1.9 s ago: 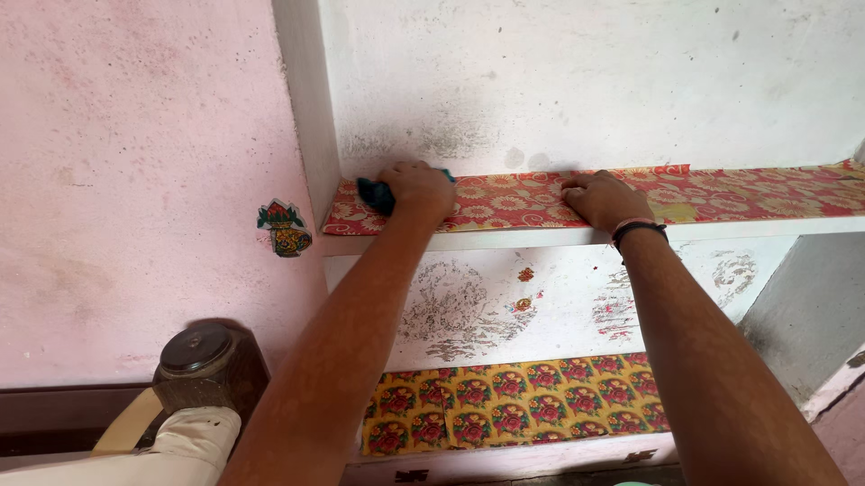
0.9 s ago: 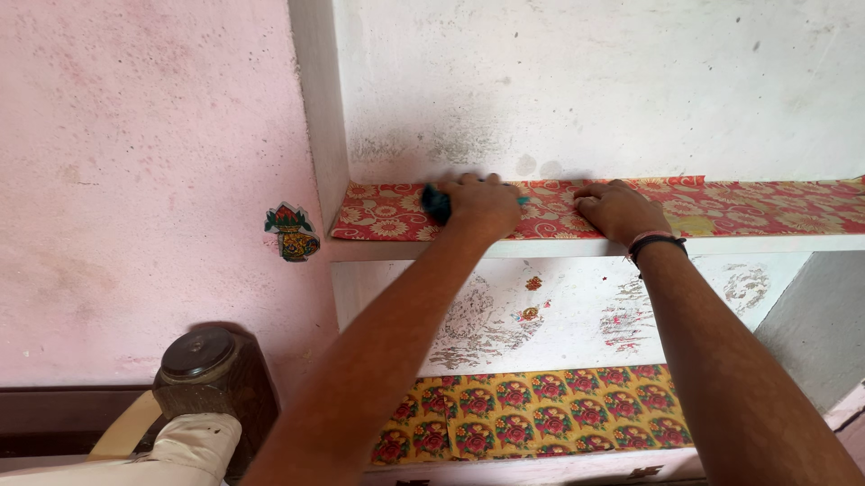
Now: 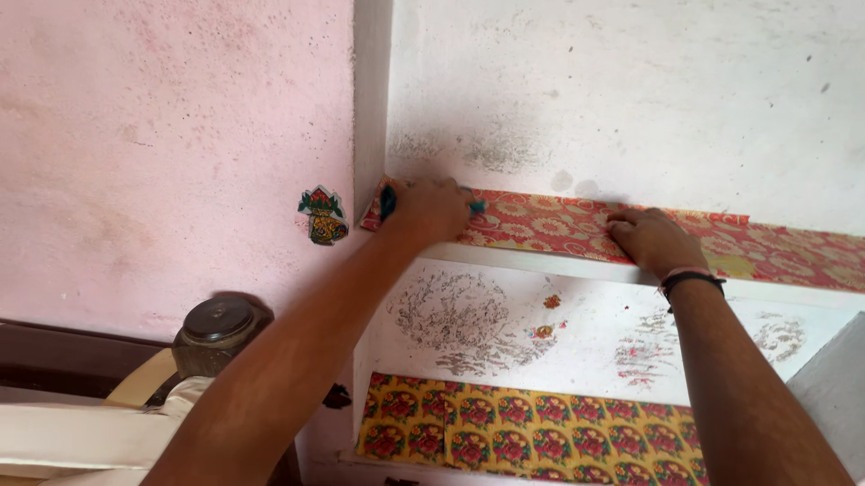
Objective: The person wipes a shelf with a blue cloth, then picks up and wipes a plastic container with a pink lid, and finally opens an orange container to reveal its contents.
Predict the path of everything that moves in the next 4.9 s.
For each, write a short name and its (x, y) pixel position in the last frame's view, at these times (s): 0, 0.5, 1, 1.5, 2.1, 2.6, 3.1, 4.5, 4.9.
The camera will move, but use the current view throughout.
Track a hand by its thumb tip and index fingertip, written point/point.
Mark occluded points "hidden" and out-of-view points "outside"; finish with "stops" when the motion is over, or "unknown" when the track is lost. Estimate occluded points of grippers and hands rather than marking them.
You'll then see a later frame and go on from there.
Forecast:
blue cloth: (422, 205) (424, 212) (415, 191) (417, 190) (432, 196) (415, 204) (418, 200) (468, 205) (514, 181)
left hand: (457, 210)/(465, 200) (464, 224)/(469, 210) (456, 198)/(458, 189) (454, 194)/(457, 189) (468, 205)/(472, 197) (455, 216)/(458, 204) (456, 210)/(459, 201) (503, 224)/(508, 212) (536, 153)/(543, 152)
right hand: (610, 226)/(608, 218) (615, 226)/(609, 223) (613, 224)/(609, 218) (615, 222)/(613, 217) (614, 224)/(607, 220) (617, 225)/(613, 220) (614, 224)/(609, 220) (617, 225)/(619, 223) (660, 171)/(659, 154)

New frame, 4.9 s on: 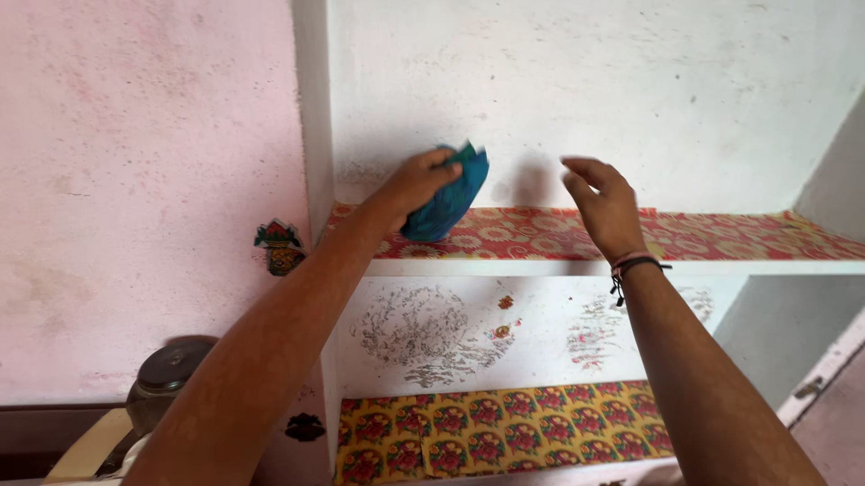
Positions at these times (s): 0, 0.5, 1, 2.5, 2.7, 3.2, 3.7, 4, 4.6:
blue cloth: (447, 197) (514, 182) (535, 199) (459, 141) (467, 137) (501, 171) (477, 145) (457, 159) (479, 219)
left hand: (463, 170)/(469, 168) (507, 146)/(515, 135) (391, 221)/(388, 218) (464, 116)/(452, 117) (476, 131)/(461, 138) (481, 130)/(510, 145) (454, 114)/(469, 141) (458, 145)/(466, 145) (383, 217)/(379, 218)
right hand: (567, 176)/(564, 162) (518, 169)/(505, 165) (526, 220)/(519, 198) (518, 135)/(505, 138) (503, 137)/(457, 150) (531, 139)/(493, 127) (469, 157)/(487, 142) (433, 196)/(460, 101) (431, 205)/(429, 204)

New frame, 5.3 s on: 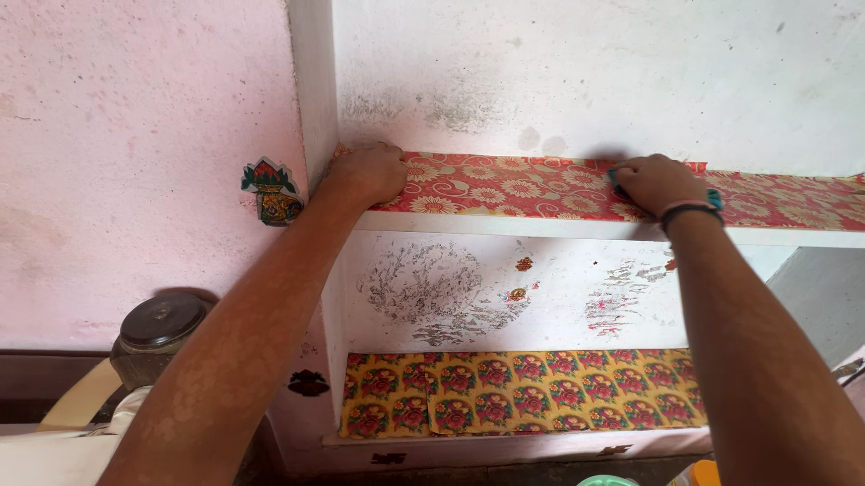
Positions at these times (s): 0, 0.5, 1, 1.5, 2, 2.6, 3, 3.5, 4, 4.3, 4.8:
blue cloth: (665, 193) (499, 180) (736, 201) (506, 193) (721, 200) (576, 193) (669, 178) (560, 179) (561, 184) (534, 174) (539, 190)
left hand: (391, 166)/(395, 158) (397, 163)/(401, 157) (396, 164)/(400, 155) (400, 162)/(404, 154) (400, 164)/(399, 158) (551, 192)/(537, 178) (544, 188)/(528, 179) (553, 146)/(516, 120) (577, 200)/(573, 145) (541, 178)/(545, 165) (541, 197)/(544, 171)
right hand: (615, 169)/(610, 172) (438, 172)/(434, 162) (672, 177)/(670, 177) (444, 190)/(441, 182) (668, 191)/(666, 184) (566, 183)/(556, 171) (634, 164)/(631, 164) (554, 158)/(538, 133) (574, 160)/(580, 122) (605, 153)/(595, 138) (576, 171)/(569, 165)

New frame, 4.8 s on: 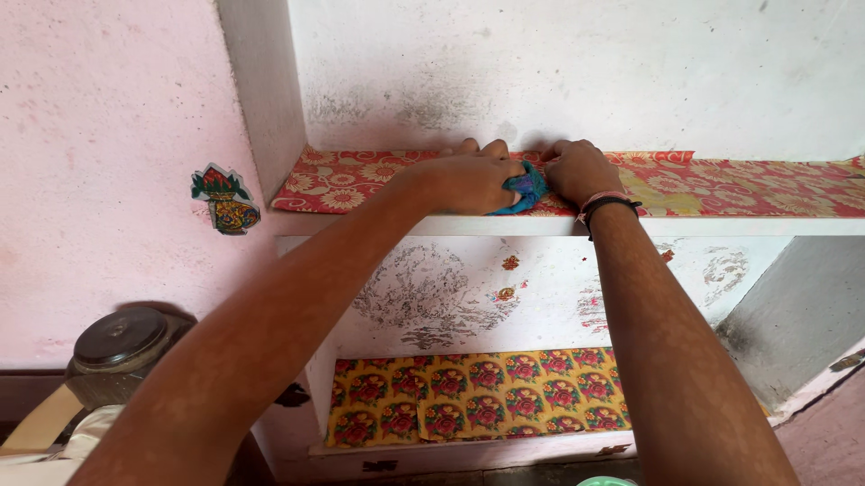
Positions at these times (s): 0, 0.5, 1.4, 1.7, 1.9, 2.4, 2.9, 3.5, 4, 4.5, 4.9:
blue cloth: (511, 189) (457, 180) (373, 179) (346, 154) (354, 188) (347, 152) (407, 180) (454, 192) (529, 191) (345, 153) (364, 189)
left hand: (512, 196)/(516, 169) (458, 188)/(461, 168) (361, 180)/(369, 165) (350, 137)/(348, 138) (341, 189)/(355, 169) (349, 131)/(349, 134) (400, 186)/(412, 166) (437, 190)/(465, 174) (520, 192)/(548, 177) (374, 146)/(370, 135) (334, 179)/(376, 167)
right hand: (552, 168)/(545, 161) (549, 165)/(540, 164) (543, 166)/(536, 162) (544, 164)/(535, 160) (546, 165)/(537, 162) (546, 166)/(536, 162) (547, 167)/(539, 163) (545, 162)/(544, 158) (565, 136)/(566, 138) (543, 143)/(551, 142) (538, 149)/(547, 151)

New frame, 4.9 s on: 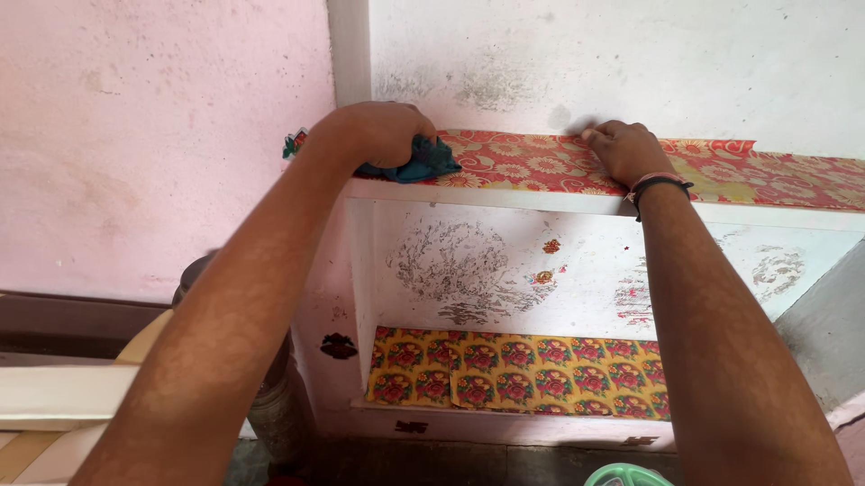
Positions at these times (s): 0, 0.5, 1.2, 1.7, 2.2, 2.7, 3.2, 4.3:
blue cloth: (415, 159) (411, 116) (451, 129) (510, 141) (415, 123) (533, 95) (611, 94) (580, 156)
left hand: (388, 148)/(428, 139) (413, 108)/(422, 107) (468, 135)/(464, 136) (502, 132)/(526, 129) (424, 119)/(439, 115) (538, 97)/(558, 64) (562, 115)/(564, 100) (498, 144)/(504, 142)
right hand: (587, 132)/(596, 136) (580, 135)/(589, 139) (581, 148)/(584, 144) (584, 147)/(587, 143) (579, 146)/(580, 143) (635, 63)/(637, 48) (603, 104)/(610, 64) (585, 146)/(573, 143)

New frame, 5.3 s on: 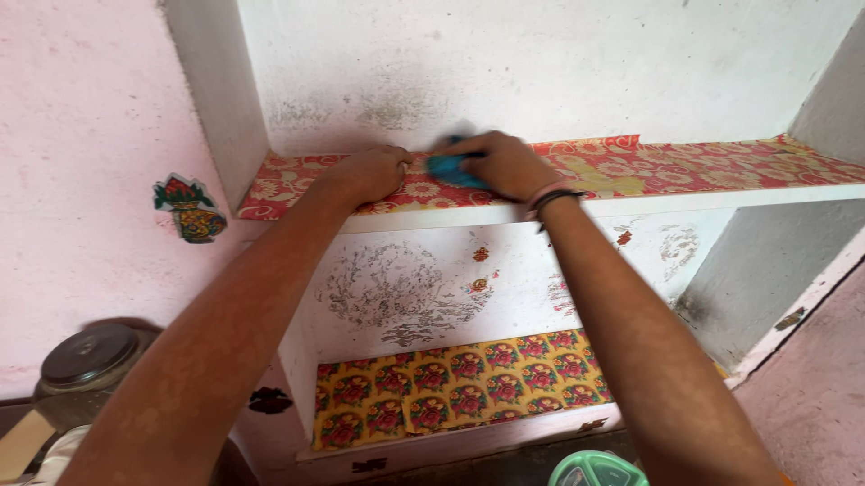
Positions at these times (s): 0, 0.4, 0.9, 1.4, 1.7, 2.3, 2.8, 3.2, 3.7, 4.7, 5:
blue cloth: (458, 163) (473, 155) (572, 157) (530, 150) (653, 151) (679, 148) (727, 144) (688, 138) (757, 137) outside outside
left hand: (399, 166)/(408, 160) (401, 167)/(409, 163) (399, 173)/(412, 165) (405, 170)/(410, 164) (430, 153)/(429, 152) (630, 156)/(629, 155) (642, 153)/(635, 154) (651, 148)/(654, 152) (653, 146)/(664, 147) (659, 157)/(665, 154) (678, 165)/(680, 147)
right hand: (464, 166)/(449, 152) (466, 156)/(459, 144) (552, 159)/(557, 149) (522, 161)/(526, 149) (642, 159)/(650, 150) (669, 157)/(668, 146) (719, 153)/(730, 135) (689, 138)/(677, 134) (742, 141)/(755, 139) (828, 186)/(787, 170) (836, 198)/(802, 170)

